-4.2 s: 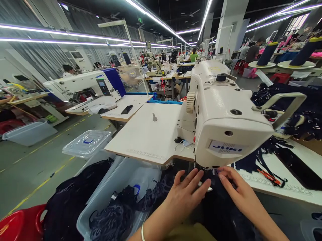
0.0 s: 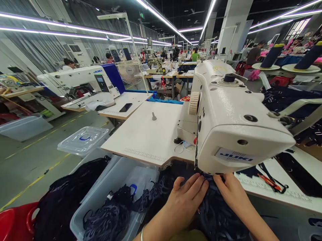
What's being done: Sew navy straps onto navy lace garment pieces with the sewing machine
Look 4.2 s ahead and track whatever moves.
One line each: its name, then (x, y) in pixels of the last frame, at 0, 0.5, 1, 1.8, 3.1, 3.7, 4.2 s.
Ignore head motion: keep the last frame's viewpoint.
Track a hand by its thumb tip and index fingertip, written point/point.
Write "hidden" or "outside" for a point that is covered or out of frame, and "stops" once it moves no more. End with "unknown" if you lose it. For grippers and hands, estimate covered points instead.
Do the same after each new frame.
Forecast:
navy lace garment piece: (214, 209) (214, 207) (217, 201) (217, 221) (205, 202) (214, 209) (216, 209)
navy strap with adjuster: hidden hidden hidden hidden (226, 181) (243, 178) (221, 177)
left hand: (200, 198)/(208, 183) (200, 197)/(207, 183) (196, 190)/(207, 181) (200, 206)/(207, 199) (197, 198)/(208, 192) (200, 198)/(207, 191) (206, 204)/(214, 198)
right hand: (214, 172)/(214, 176) (214, 171)/(214, 175) (246, 166)/(242, 169) (263, 159)/(264, 160) (218, 178)/(218, 179) (222, 174)/(225, 176) (213, 175)/(216, 180)

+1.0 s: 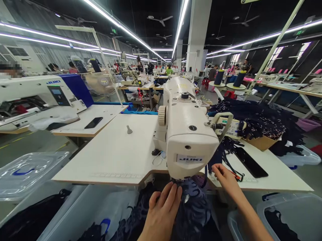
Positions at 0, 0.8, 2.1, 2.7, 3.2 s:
navy lace garment piece: (191, 208) (194, 229) (180, 213) (188, 217) (191, 216)
navy strap with adjuster: hidden hidden (198, 185) (210, 178) (194, 182)
left hand: (172, 203)/(182, 189) (178, 219)/(183, 209) (173, 211)/(183, 201) (176, 211)/(182, 200) (182, 214)/(189, 206)
right hand: (213, 166)/(212, 170) (226, 157)/(227, 157) (191, 184)/(192, 184) (194, 179)/(197, 180) (187, 182)/(191, 186)

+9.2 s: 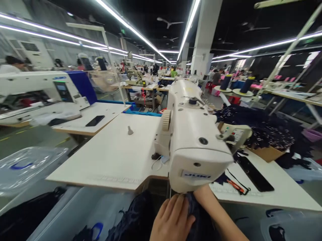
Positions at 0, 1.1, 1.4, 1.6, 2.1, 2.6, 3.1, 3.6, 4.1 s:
navy lace garment piece: (199, 218) (186, 231) (183, 235) outside outside outside outside outside outside
navy strap with adjuster: hidden (227, 207) (231, 201) (192, 225) (184, 233) (188, 232) (192, 223) (197, 218) (205, 224)

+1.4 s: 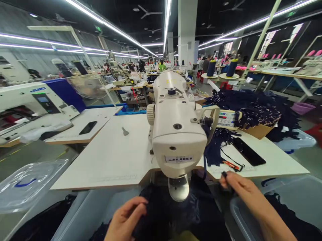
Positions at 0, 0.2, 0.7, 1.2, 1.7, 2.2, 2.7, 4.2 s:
navy lace garment piece: (181, 214) (185, 227) (182, 233) (189, 232) (191, 232) (191, 234) (191, 237) (183, 217)
navy strap with adjuster: (221, 178) (188, 205) (183, 213) (186, 211) (188, 203) (192, 198) (199, 201) (187, 182)
left hand: (154, 204)/(153, 207) (179, 211)/(182, 209) (176, 213)/(180, 209) (181, 218)/(186, 219) (184, 223)/(184, 222) (188, 216)/(182, 212) (186, 214)/(188, 209) (175, 205)/(174, 194)
right hand: (228, 177)/(224, 183) (194, 201)/(190, 203) (186, 218)/(185, 225) (188, 209)/(187, 215) (190, 202)/(185, 196) (193, 214)/(188, 211) (191, 211)/(191, 209) (185, 188)/(187, 188)

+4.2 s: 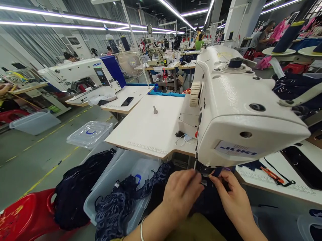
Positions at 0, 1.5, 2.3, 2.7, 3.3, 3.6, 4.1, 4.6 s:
navy lace garment piece: (207, 201) (215, 199) (217, 214) (215, 214) (214, 206) (215, 202) (219, 199) (221, 199)
navy strap with adjuster: (217, 173) (215, 171) (231, 188) (235, 200) (217, 174) (212, 171) hidden hidden
left hand: (202, 188)/(202, 178) (202, 187)/(214, 184) (215, 194)/(214, 191) (212, 194)/(213, 193) (206, 194)/(212, 187) (203, 190)/(213, 186) (209, 185)/(210, 172) (208, 185)/(210, 171)
right hand: (212, 177)/(213, 178) (214, 170)/(213, 170) (219, 194)/(217, 200) (218, 200)/(219, 203) (211, 180)/(212, 179) (214, 169)/(213, 167) (214, 161)/(208, 163) (213, 158)/(207, 162)

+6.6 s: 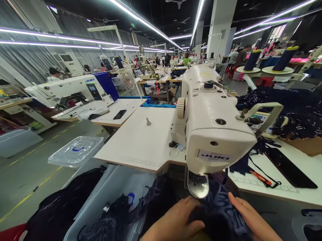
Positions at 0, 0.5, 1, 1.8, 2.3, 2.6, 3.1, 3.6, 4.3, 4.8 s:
navy lace garment piece: (216, 211) (213, 220) (212, 222) (208, 205) (209, 204) (209, 204) (207, 203) (210, 203) (211, 206) (211, 206)
left hand: (197, 224)/(198, 207) (206, 220)/(201, 218) (217, 237)/(205, 205) (198, 197)/(207, 189) (195, 192)/(202, 180) (194, 193)/(202, 180) (195, 191)/(200, 179) (211, 207)/(202, 180) (203, 204)/(206, 187) (200, 196)/(202, 181)
right hand: (228, 195)/(230, 211) (210, 192)/(220, 206) (208, 201)/(204, 200) (206, 173)/(207, 178) (207, 170)/(204, 174) (207, 169)/(202, 170) (206, 171)/(202, 174) (207, 171)/(207, 180) (208, 175)/(207, 174) (207, 171)/(207, 170)

